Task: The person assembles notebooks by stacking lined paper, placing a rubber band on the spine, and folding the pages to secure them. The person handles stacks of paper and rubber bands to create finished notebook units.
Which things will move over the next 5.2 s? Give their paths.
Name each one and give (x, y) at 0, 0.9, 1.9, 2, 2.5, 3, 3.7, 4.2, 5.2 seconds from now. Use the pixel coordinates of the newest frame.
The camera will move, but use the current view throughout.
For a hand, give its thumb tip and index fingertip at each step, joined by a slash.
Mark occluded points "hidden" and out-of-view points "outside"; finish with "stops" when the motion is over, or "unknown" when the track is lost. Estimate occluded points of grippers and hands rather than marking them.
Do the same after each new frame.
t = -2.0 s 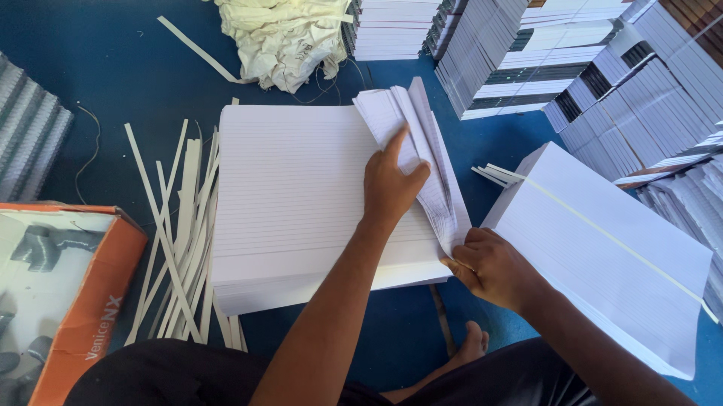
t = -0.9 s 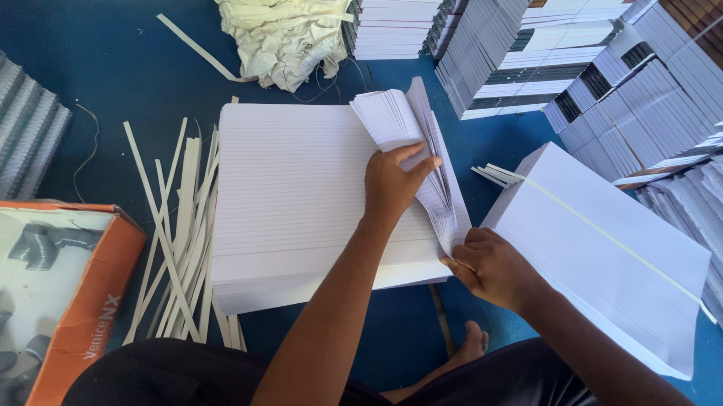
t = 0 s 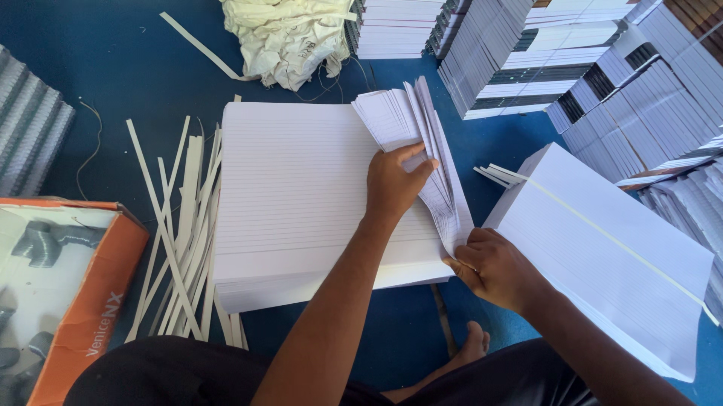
left hand: (436, 164)/(424, 147) (439, 162)/(425, 153) (444, 166)/(426, 152) (443, 166)/(427, 151) (443, 166)/(426, 152) (429, 167)/(418, 132) (438, 158)/(424, 150) stops

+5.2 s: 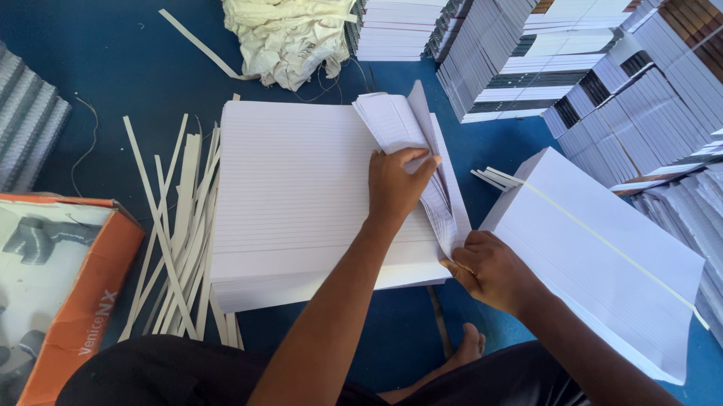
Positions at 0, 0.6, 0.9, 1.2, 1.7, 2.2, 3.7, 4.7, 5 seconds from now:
bundle of lined paper sheets: (425, 165) (425, 161) (424, 165) (424, 163) (423, 163) (423, 163) (411, 172) (327, 176) (320, 174)
left hand: (437, 161)/(427, 157) (425, 164)/(426, 149) (437, 162)/(425, 155) (448, 170)/(425, 154) (445, 170)/(424, 152) (444, 171)/(425, 153) (427, 152)/(398, 107) (305, 154)/(285, 109) (296, 148)/(273, 108)
right hand: (446, 269)/(459, 271) (448, 270)/(459, 271) (447, 271)/(459, 271) (446, 269)/(459, 270) (447, 269)/(459, 270) (447, 270)/(458, 270) (417, 230)/(433, 199) (353, 241)/(375, 198) (338, 243)/(365, 200)

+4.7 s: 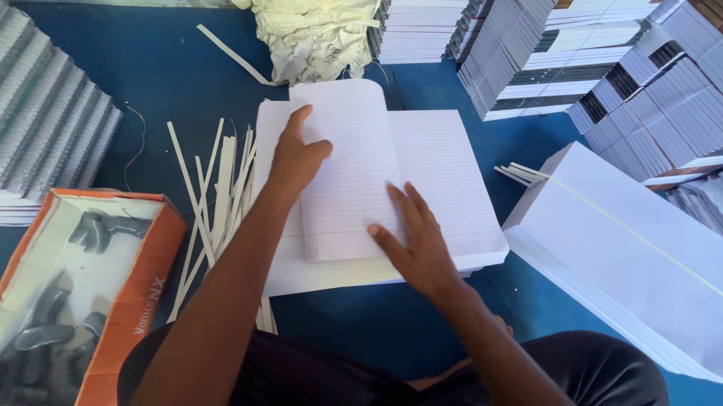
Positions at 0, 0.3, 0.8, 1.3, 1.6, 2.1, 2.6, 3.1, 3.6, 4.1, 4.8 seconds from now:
bundle of lined paper sheets: (348, 171) (343, 170) (335, 158) (334, 159) (320, 169) stops
left hand: (327, 149)/(308, 107) (318, 144)/(296, 107) (451, 143)/(463, 127) (459, 160)/(468, 153) (462, 161)/(466, 152) (463, 157)/(466, 150) (464, 158)/(464, 151) (461, 158)/(462, 151) (458, 154)/(449, 148) stops
right hand: (373, 228)/(394, 189) (359, 231)/(384, 191) (354, 239)/(380, 196) (351, 245)/(373, 201) (402, 237)/(401, 220) (482, 230)/(501, 225) (488, 232)/(506, 228) (498, 219)/(494, 238) (496, 232)/(513, 266) (498, 219)/(499, 231) (497, 233)/(509, 262)

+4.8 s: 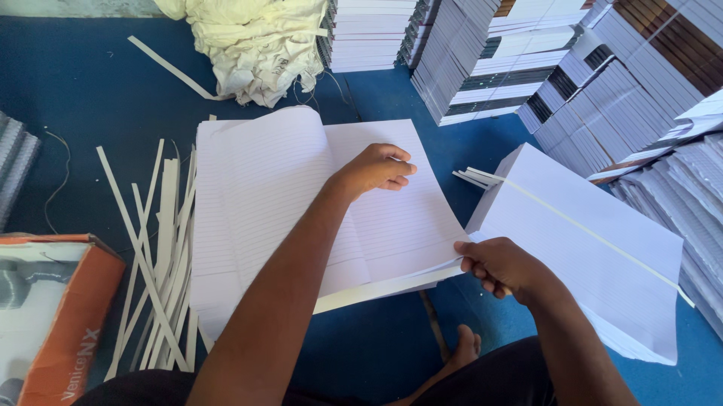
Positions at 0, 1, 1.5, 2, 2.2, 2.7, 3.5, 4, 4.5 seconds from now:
bundle of lined paper sheets: (401, 210) (400, 209) (401, 209) (398, 202) (401, 197) (410, 192) stops
left hand: (412, 169)/(407, 160) (412, 166)/(406, 160) (413, 165)/(407, 160) (398, 135)/(394, 143) (388, 126)/(385, 138) (375, 122)/(376, 133) (395, 129)/(385, 139) (396, 136)/(381, 136) (395, 138)/(389, 138)
right hand: (459, 243)/(472, 271) (465, 233)/(465, 253) (461, 240)/(477, 266) (427, 251)/(448, 268) (427, 268)/(449, 281) (426, 271)/(448, 281) (431, 278)/(439, 276) stops

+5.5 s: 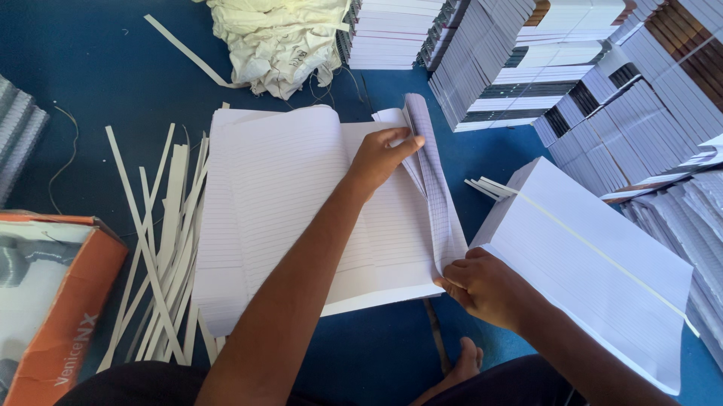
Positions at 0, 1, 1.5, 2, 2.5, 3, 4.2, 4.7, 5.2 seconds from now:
left hand: (422, 141)/(409, 135) (418, 146)/(413, 136) (407, 150)/(386, 115) (400, 149)/(409, 129) (418, 141)/(409, 135) (422, 147)/(408, 134) (421, 144)/(411, 136) (422, 151)/(408, 135) (420, 153)/(415, 141)

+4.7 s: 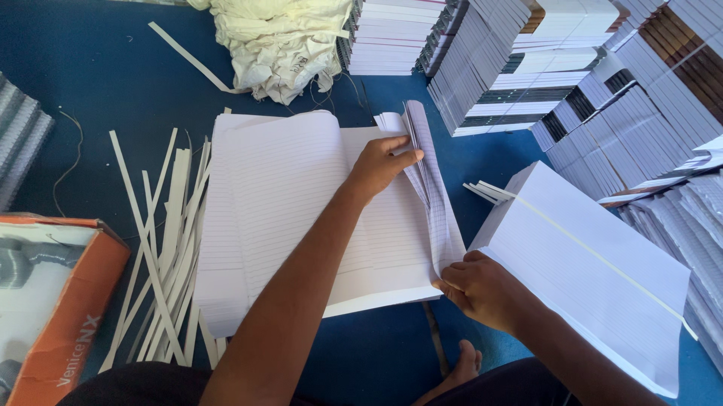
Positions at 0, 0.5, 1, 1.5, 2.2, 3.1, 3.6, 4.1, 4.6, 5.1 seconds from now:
left hand: (421, 155)/(407, 139) (419, 157)/(414, 145) (419, 155)/(416, 143) (405, 158)/(407, 135) (424, 159)/(406, 140) (408, 165)/(387, 112) (410, 162)/(408, 137) (425, 159)/(408, 139) stops

